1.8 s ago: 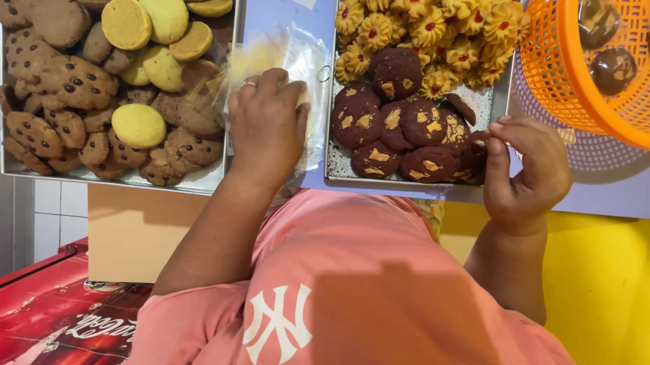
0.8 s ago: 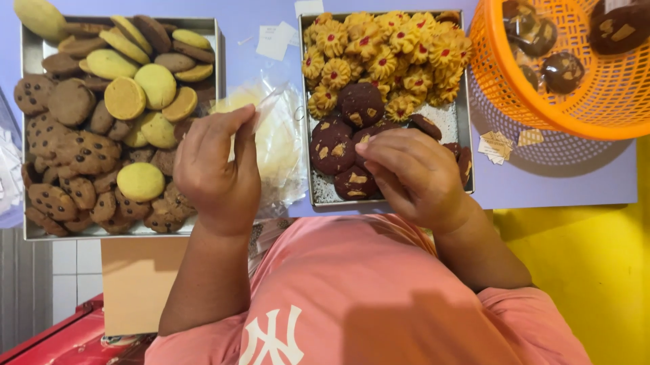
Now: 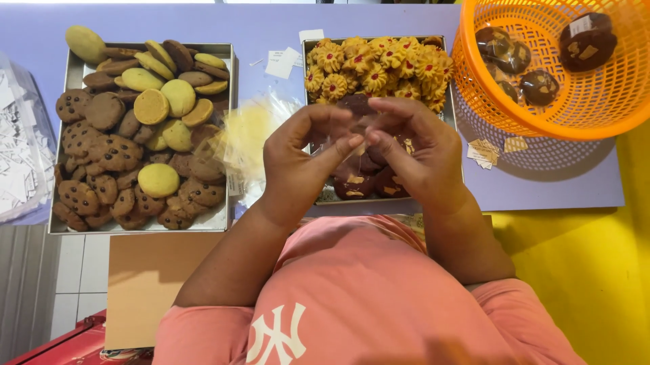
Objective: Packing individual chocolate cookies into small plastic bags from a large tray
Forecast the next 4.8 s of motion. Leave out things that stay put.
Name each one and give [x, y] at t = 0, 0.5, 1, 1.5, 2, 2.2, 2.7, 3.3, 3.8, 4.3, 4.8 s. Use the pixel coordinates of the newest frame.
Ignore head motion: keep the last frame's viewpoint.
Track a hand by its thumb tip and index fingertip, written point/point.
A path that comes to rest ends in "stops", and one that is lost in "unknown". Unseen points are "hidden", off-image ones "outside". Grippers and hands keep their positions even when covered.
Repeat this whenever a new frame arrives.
small clear plastic bag: [355, 137] [369, 107] [352, 98] [355, 98] [369, 108] [365, 127] [368, 127] [365, 112] [363, 99] [341, 92] [337, 93]
left hand: [367, 139]/[353, 118] [349, 119]/[343, 111] [352, 116]/[332, 105] [360, 116]/[343, 101] [342, 110]/[367, 86] [348, 117]/[375, 89] [343, 110]/[377, 86] [341, 99]/[369, 80] [349, 104]/[356, 78] [324, 94]/[325, 92] [320, 93]/[319, 93]
right hand: [373, 135]/[375, 103] [408, 108]/[430, 69] [386, 110]/[381, 91] [367, 104]/[374, 103] [375, 124]/[363, 105] [369, 142]/[347, 114] [364, 142]/[347, 119] [372, 131]/[354, 92] [394, 107]/[391, 62] [424, 87]/[428, 91] [405, 128]/[412, 112]

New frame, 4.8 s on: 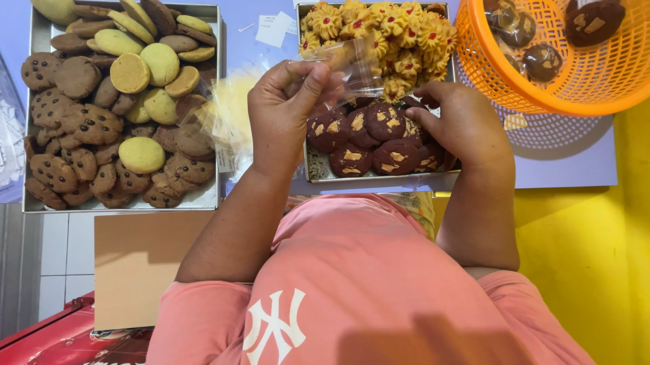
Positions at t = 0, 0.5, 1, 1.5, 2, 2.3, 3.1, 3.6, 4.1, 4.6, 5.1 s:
small clear plastic bag: [343, 73] [346, 73] [354, 81] [369, 81] [369, 87] [363, 88] [358, 77] [355, 76] [359, 77] [360, 83] [361, 83]
dark chocolate cookie: [414, 104] [445, 66] [404, 71] [381, 87] [361, 99] [345, 103] [337, 93] [333, 90] [338, 93] [337, 98] [338, 99]
small white printed label: hidden hidden hidden hidden hidden hidden hidden [479, 119] [501, 104] [448, 104] [441, 103]
left hand: [325, 73]/[324, 73] [331, 75]/[330, 76] [343, 82]/[342, 83] [353, 88]/[356, 77] [356, 89]/[359, 71] [351, 88]/[354, 71] [339, 82]/[343, 58] [332, 81]/[336, 54] [339, 83]/[344, 57] [337, 90]/[343, 64] [339, 92]/[345, 64]
right hand: [410, 113]/[418, 96] [464, 63]/[464, 42] [432, 69]/[438, 52] [404, 72]/[404, 61] [406, 81]/[407, 53] [412, 101]/[422, 42] [480, 137]/[476, 120] [488, 126]/[486, 117] [508, 99]/[523, 89] [453, 105]/[458, 113] [450, 107]/[453, 112]

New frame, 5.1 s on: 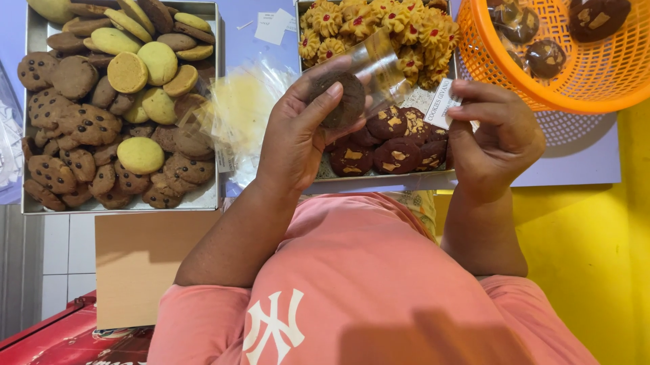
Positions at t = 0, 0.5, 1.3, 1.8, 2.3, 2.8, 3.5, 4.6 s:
small clear plastic bag: [362, 83] [364, 90] [377, 99] [375, 103] [375, 104] [374, 99] [370, 98] [390, 97]
dark chocolate cookie: [338, 99] [343, 106] [353, 111] [356, 115] [358, 116] [358, 115] [355, 115] [367, 119]
small white printed label: [444, 103] [436, 100] [415, 92] [389, 100] [382, 96] [375, 100] [366, 110] [375, 122]
left hand: [340, 92]/[346, 64] [349, 97]/[355, 69] [347, 94]/[366, 79] [349, 95]/[370, 81] [358, 102]/[372, 77] [362, 104]/[373, 75] [352, 100]/[367, 77] [369, 116]/[380, 89]
right hand: [453, 107]/[456, 112] [437, 100]/[459, 75] [426, 91]/[439, 83] [399, 99]/[413, 90] [402, 98]/[403, 88] [394, 100]/[399, 90] [383, 114]/[387, 94] [384, 115]/[408, 35]

